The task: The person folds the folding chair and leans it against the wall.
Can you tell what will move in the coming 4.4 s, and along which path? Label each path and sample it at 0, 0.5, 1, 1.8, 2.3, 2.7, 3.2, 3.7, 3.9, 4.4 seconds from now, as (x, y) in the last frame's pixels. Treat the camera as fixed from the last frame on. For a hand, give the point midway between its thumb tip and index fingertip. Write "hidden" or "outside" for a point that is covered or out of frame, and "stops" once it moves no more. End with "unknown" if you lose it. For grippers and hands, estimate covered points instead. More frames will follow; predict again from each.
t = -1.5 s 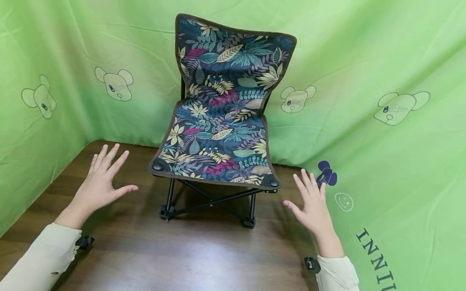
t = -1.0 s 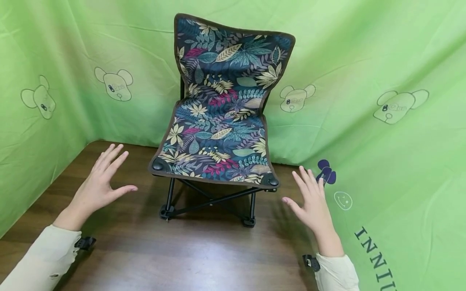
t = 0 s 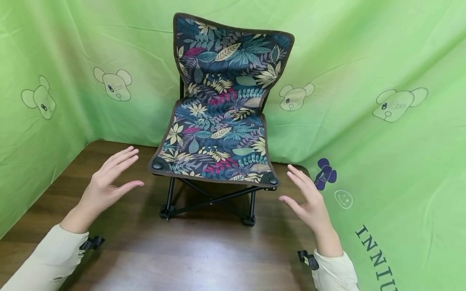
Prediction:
left hand: (152, 171) (162, 173) (168, 174) (177, 173) (174, 170) (176, 170) (180, 167) (183, 163) (185, 159) (189, 151)
right hand: (296, 187) (290, 187) (284, 187) (280, 185) (280, 186) (278, 185) (276, 181) (277, 178) (277, 174) (276, 166)

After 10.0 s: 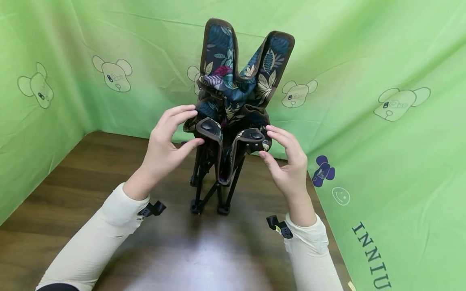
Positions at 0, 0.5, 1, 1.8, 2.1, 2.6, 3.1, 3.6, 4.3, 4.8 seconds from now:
left hand: (212, 128) (197, 140) (196, 161) (206, 177) (210, 182) (213, 182) stops
right hand: (276, 141) (291, 149) (290, 160) (267, 172) (261, 177) (252, 183) (245, 186) stops

